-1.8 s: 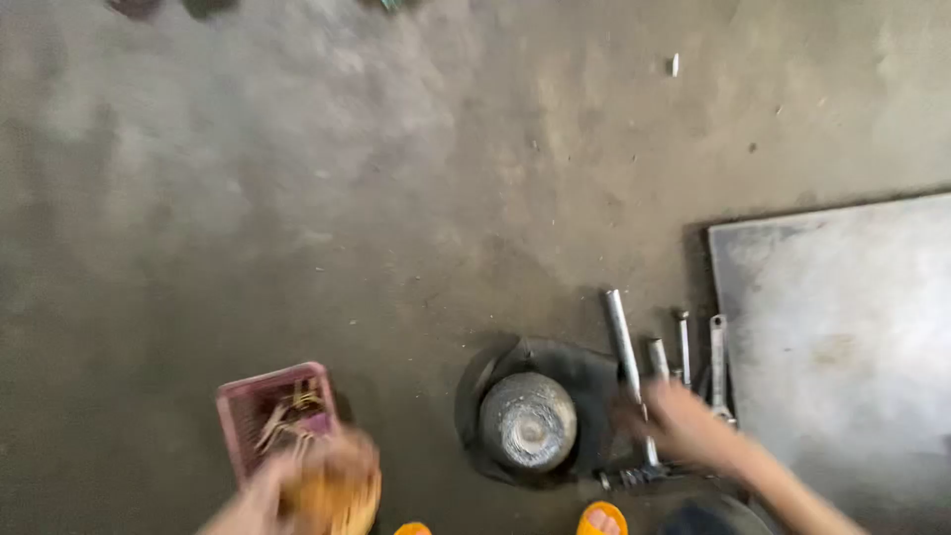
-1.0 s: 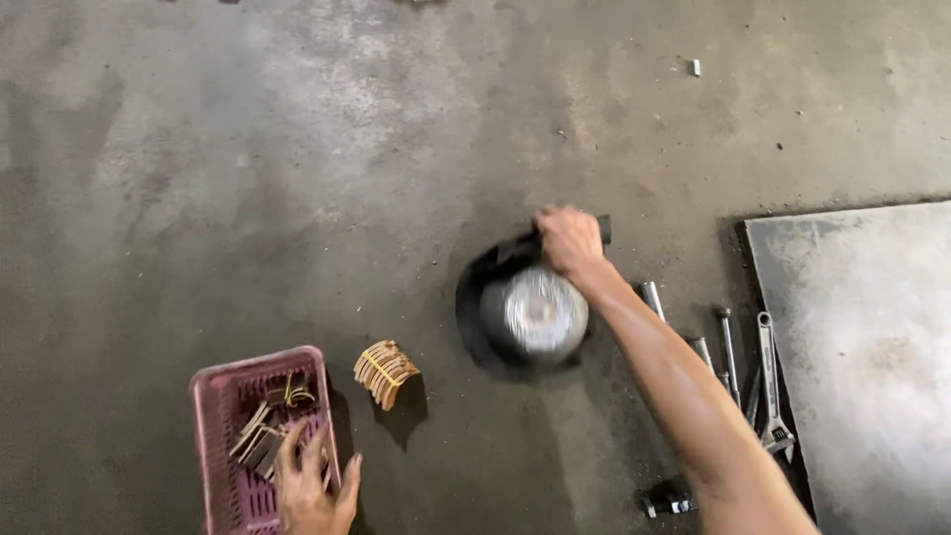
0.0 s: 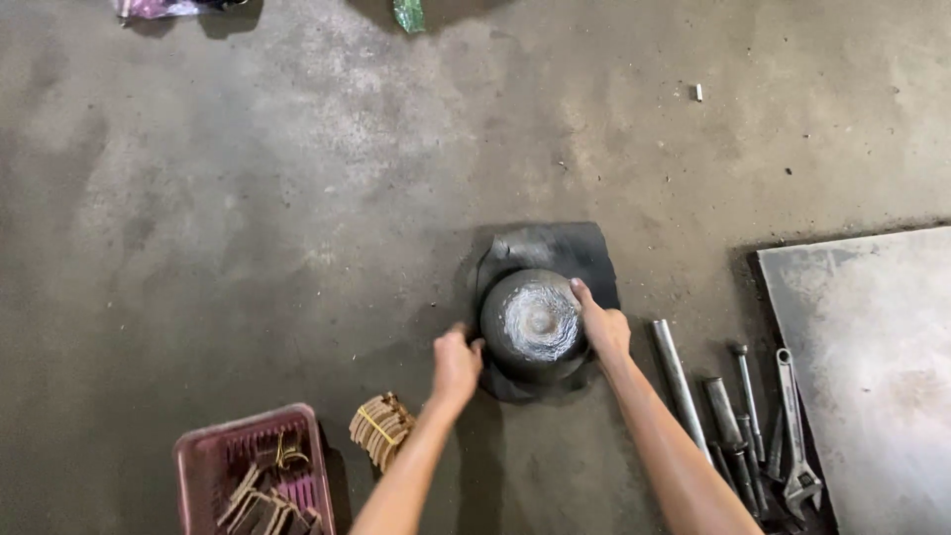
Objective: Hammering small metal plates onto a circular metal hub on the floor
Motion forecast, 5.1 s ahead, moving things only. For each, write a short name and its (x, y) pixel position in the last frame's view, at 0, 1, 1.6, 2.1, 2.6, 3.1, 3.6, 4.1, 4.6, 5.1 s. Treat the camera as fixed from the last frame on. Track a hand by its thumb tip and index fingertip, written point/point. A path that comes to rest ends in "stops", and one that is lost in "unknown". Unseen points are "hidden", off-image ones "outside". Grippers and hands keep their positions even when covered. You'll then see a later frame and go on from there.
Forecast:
pink plastic basket: (256, 493) (270, 471) (295, 407) (224, 431) (268, 303) (320, 200) stops
banded bundle of curved tan plates: (382, 428) (360, 407) (489, 417) (408, 359) (326, 227) stops
round metal hub: (535, 322) (539, 274) stops
heap of loose brown plates: (267, 513) (280, 480) (307, 441) (343, 388) stops
small banded stack of brown plates: (287, 453) (286, 411) (310, 382) (341, 342) stops
left hand: (479, 346)/(472, 337) (227, 496)/(218, 492) (333, 429)/(291, 390) (209, 462)/(163, 483) (281, 349)/(256, 348) (362, 339)/(355, 320) unknown
right hand: (573, 287)/(593, 320) (397, 419)/(371, 379) (488, 449)/(503, 380) (391, 382)/(427, 324) (511, 354)/(520, 338) (436, 357)/(441, 336) (570, 436)/(574, 437) (940, 487)/(931, 488) outside outside

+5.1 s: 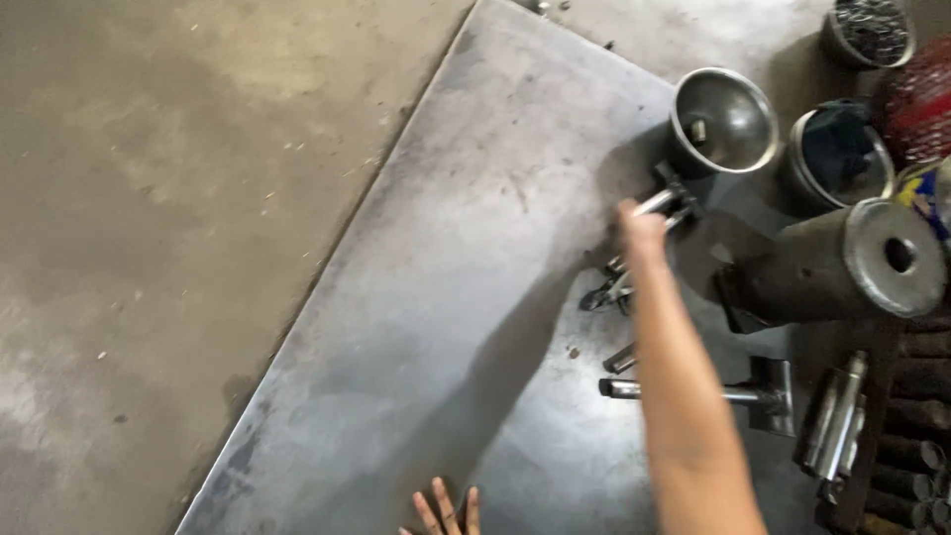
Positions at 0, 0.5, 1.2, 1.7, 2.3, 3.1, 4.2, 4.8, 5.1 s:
steel-handled hammer: (658, 198) (498, 446) outside outside outside outside outside outside outside
left hand: (466, 502)/(474, 491) (524, 463)/(510, 434) outside outside outside outside outside outside outside
right hand: (629, 215)/(640, 225) (558, 286)/(558, 288) outside outside outside outside outside outside outside

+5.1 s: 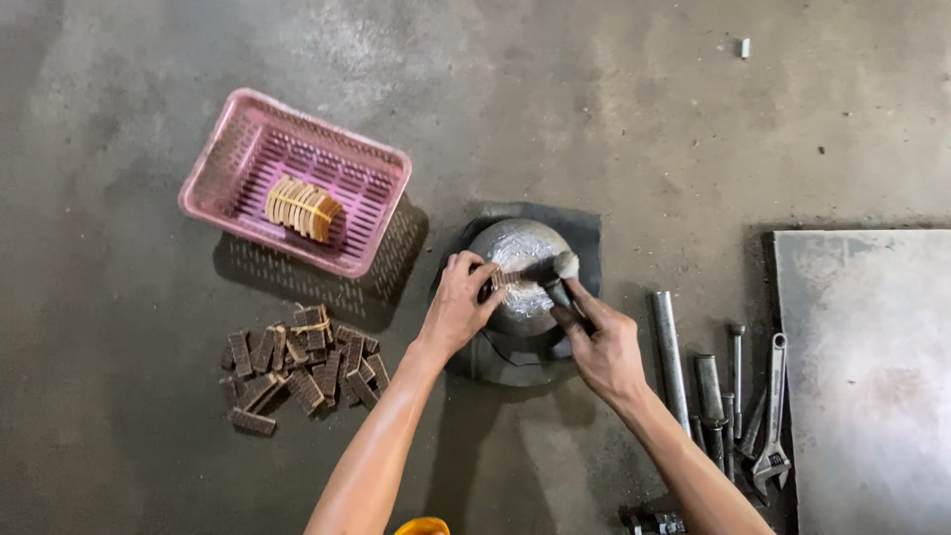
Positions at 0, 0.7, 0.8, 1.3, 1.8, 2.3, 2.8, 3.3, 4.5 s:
steel-handled hammer: (559, 287) (537, 278) (550, 274) (545, 293) (540, 308) (558, 310) (547, 292) (555, 289) (582, 302)
small ribbed brown plate: (504, 278) (499, 278) (507, 280) (506, 284) (310, 181) stops
small ribbed brown plate: hidden hidden hidden hidden hidden (435, 306) (504, 287) (509, 284) (517, 283)
left hand: (500, 296)/(496, 270) (502, 295)/(496, 278) (501, 290)/(497, 275) (495, 290)/(490, 275) (297, 296)/(284, 291) (437, 306)/(434, 294) (498, 283)/(495, 276) (505, 294)/(497, 286) (500, 298)/(508, 277)
right hand: (556, 313)/(565, 279) (546, 306)/(546, 280) (547, 299)/(553, 288) (546, 311)/(546, 281) (544, 323)/(554, 291) (553, 323)/(565, 295) (549, 317)/(558, 283) (555, 307)/(562, 281) (571, 322)/(586, 291)

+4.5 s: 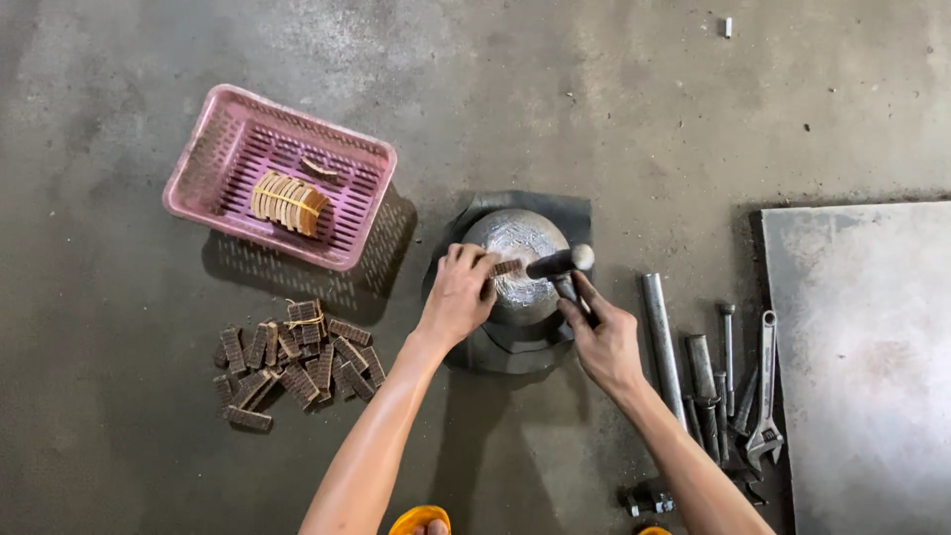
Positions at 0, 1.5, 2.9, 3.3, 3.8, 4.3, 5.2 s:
steel-handled hammer: (565, 281) (534, 294) (518, 317) (600, 364) stops
small banded stack of brown plates: (305, 320) hidden (387, 301) (426, 269) (500, 288) (434, 294) (429, 319)
small ribbed brown plate: (504, 267) hidden (321, 202) stops
left hand: (491, 287)/(498, 266) (354, 236)/(324, 213) (388, 317)/(376, 297) (426, 296)/(419, 276) (382, 379)/(380, 363) (436, 325)/(438, 307) (431, 338)/(429, 334)
right hand: (561, 307)/(574, 276) (537, 304)/(547, 272) (508, 292)/(509, 253) (421, 298)/(423, 242) (510, 306)/(477, 263) (444, 319)/(438, 288) (448, 268)/(460, 267)

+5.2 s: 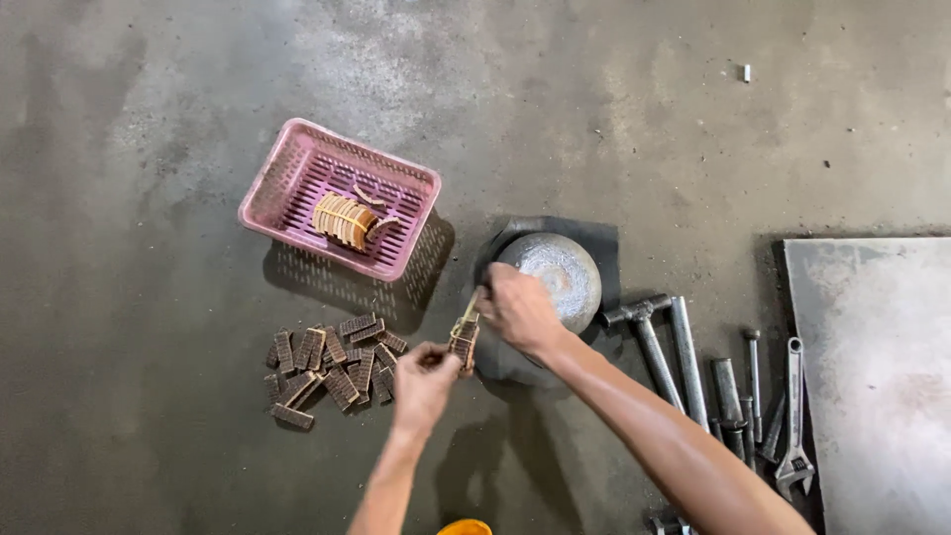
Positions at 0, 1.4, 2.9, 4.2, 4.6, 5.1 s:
steel-handled hammer: (646, 336) (641, 337) (597, 280) (592, 284) (586, 287) (613, 291)
yellow rubber band: (468, 312) (663, 184) stops
small ribbed brown plate: hidden (468, 314) (538, 295) (545, 295) (535, 300) (540, 292)
left hand: (464, 361)/(463, 357) (457, 324)/(458, 314) (531, 310)/(524, 297) (540, 310)/(533, 296) (536, 305)/(527, 299) (535, 294)/(545, 276)
right hand: (481, 295)/(492, 294) (632, 368)/(652, 351) (578, 322)/(585, 285) (586, 325)/(589, 289) (583, 328)/(582, 296) (602, 338)/(608, 303)

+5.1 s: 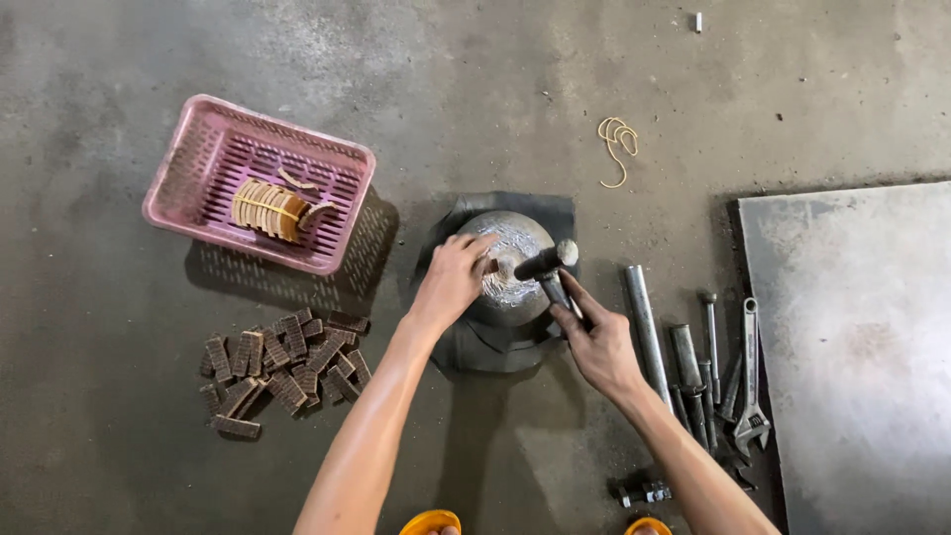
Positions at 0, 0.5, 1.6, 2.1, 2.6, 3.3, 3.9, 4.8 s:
steel-handled hammer: (553, 279) (539, 274) (528, 277) (550, 278) (531, 282) (532, 266) (547, 270) (544, 275)
small ribbed brown plate: (489, 265) (487, 269) (316, 226) stops
small ribbed brown plate: hidden hidden hidden (492, 264) (489, 270) (490, 271) (499, 282) (496, 270)
left hand: (485, 266)/(495, 246) (487, 279)/(481, 267) (322, 336)/(339, 317) (491, 267)/(489, 251) (482, 282)/(475, 268) (480, 281)/(472, 274) (486, 285)/(495, 267) (488, 279)/(482, 269)
right hand: (552, 312)/(558, 276) (534, 304)/(541, 265) (529, 310)/(534, 274) (549, 308)/(555, 279) (525, 309)/(527, 288) (531, 297)/(538, 262) (548, 305)/(556, 267) (539, 302)/(545, 264)

